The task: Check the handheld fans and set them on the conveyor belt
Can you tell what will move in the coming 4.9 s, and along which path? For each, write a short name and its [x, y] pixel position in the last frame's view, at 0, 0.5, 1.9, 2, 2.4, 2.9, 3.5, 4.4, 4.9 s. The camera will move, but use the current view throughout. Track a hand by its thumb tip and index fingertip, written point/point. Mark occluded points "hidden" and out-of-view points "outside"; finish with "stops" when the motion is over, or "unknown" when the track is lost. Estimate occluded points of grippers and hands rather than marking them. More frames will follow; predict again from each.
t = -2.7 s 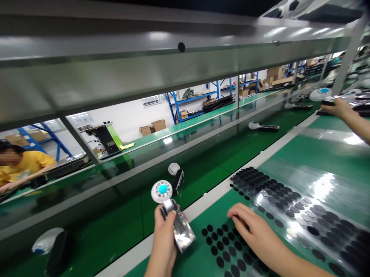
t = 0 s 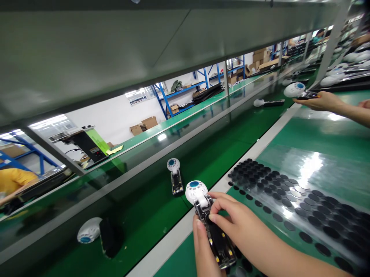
white and black handheld fan: [209, 222] [215, 229] [179, 189] stops
white and black handheld fan: [103, 235] [103, 235] [140, 202] [140, 201] [183, 256] [231, 252] [234, 246] [244, 247] [241, 245]
left hand: [198, 216]/[206, 203] [209, 218]/[205, 210] [153, 191]/[150, 190] [155, 188]/[155, 189] [192, 225]/[195, 226] [248, 269]/[208, 228] [250, 274]/[204, 236] outside/[213, 241] [251, 276]/[211, 240]
right hand: [214, 214]/[216, 224] [216, 210]/[217, 202] [231, 242]/[224, 246] [230, 245]/[225, 252] [232, 237]/[234, 242] [235, 231]/[240, 243] [237, 211]/[241, 221] [249, 250]/[254, 260] [249, 254]/[251, 263]

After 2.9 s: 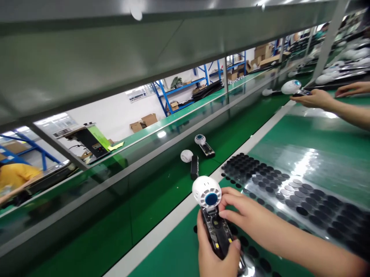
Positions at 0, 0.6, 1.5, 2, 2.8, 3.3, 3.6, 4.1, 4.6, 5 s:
white and black handheld fan: [214, 219] [218, 217] [222, 213] [221, 213] [219, 215] [215, 216] [214, 216] [210, 214] [208, 214] [207, 211]
left hand: [232, 240]/[202, 211] [234, 244]/[198, 218] [234, 246]/[205, 221] [233, 243]/[204, 220] [232, 244]/[205, 220] [230, 243]/[204, 218] [231, 242]/[204, 218] [224, 237]/[200, 215] [219, 236]/[197, 214] [216, 232]/[193, 214]
right hand: [222, 210]/[225, 218] [224, 194]/[227, 202] [233, 224]/[235, 229] [232, 227]/[233, 232] [234, 225]/[218, 221] [232, 227]/[224, 240] [230, 222]/[222, 235] [227, 226]/[225, 231] [229, 226]/[219, 221] [221, 230]/[216, 215]

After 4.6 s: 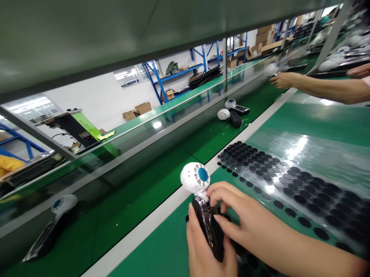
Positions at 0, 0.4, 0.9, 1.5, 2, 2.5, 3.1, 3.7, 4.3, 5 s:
white and black handheld fan: [204, 210] [202, 207] [202, 206] [196, 209] [203, 209] [202, 212] [208, 215] [225, 217] [212, 202] [210, 206]
left hand: [213, 227]/[190, 205] [210, 223]/[186, 205] [209, 225]/[187, 207] [210, 224]/[186, 205] [205, 218]/[193, 200] [208, 222]/[191, 201] [185, 209]/[187, 209] [212, 220]/[221, 233] [229, 223]/[208, 204] [230, 226]/[206, 207]
right hand: [225, 217]/[215, 213] [216, 222]/[212, 207] [213, 219]/[211, 203] [213, 208]/[204, 187] [214, 218]/[200, 187] [214, 227]/[200, 198] [211, 212]/[206, 198] [219, 221]/[217, 236] [216, 206]/[226, 216] [220, 212]/[228, 224]

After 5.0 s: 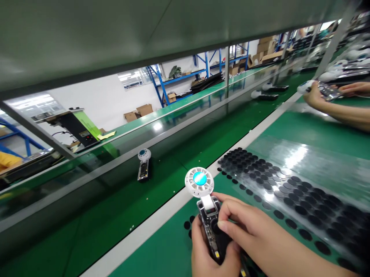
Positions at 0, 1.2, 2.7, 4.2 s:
white and black handheld fan: [209, 214] [202, 217] [351, 47] [351, 47]
white and black handheld fan: [144, 164] [144, 164] [181, 141] [176, 211]
right hand: [219, 221]/[227, 234] [214, 221]/[204, 193] [197, 218]/[191, 220] [190, 212]/[191, 216]

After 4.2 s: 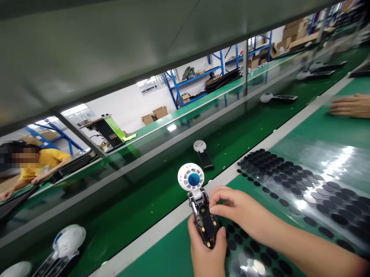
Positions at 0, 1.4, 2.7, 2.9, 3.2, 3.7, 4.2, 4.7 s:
white and black handheld fan: [200, 205] [205, 204] [213, 153] stops
white and black handheld fan: [62, 252] [62, 252] [118, 228] [130, 228] [165, 228] [184, 235] [187, 232] [187, 224]
left hand: [216, 227]/[197, 214] [222, 231]/[201, 215] [125, 222]/[121, 226] unknown
right hand: [213, 207]/[213, 211] [212, 208]/[210, 219] [198, 156]/[198, 155] [209, 185]/[206, 182] [217, 220]/[209, 225] [217, 219]/[214, 224] [198, 217]/[197, 225] [203, 218]/[206, 229]

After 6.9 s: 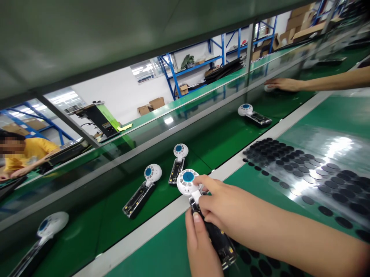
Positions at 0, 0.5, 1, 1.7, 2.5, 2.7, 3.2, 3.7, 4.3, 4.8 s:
white and black handheld fan: [203, 215] [205, 225] [204, 223] [203, 222] [193, 224] [205, 216] [247, 102] stops
white and black handheld fan: [143, 189] [143, 189] [143, 189] [143, 189] [143, 189] [143, 189] [195, 154] [195, 191] [193, 191] [197, 188]
left hand: [192, 212]/[194, 203] [194, 212]/[198, 201] [195, 216]/[198, 206] [204, 214]/[198, 204] [197, 210]/[189, 200] [192, 202]/[197, 197] [196, 159]/[195, 161] [190, 194]/[200, 196] [208, 199]/[197, 195] [217, 206]/[198, 196]
right hand: [210, 212]/[211, 219] [207, 215]/[205, 175] [205, 222]/[205, 179] [213, 200]/[205, 181] [206, 234]/[195, 197] [215, 231]/[204, 203] unknown

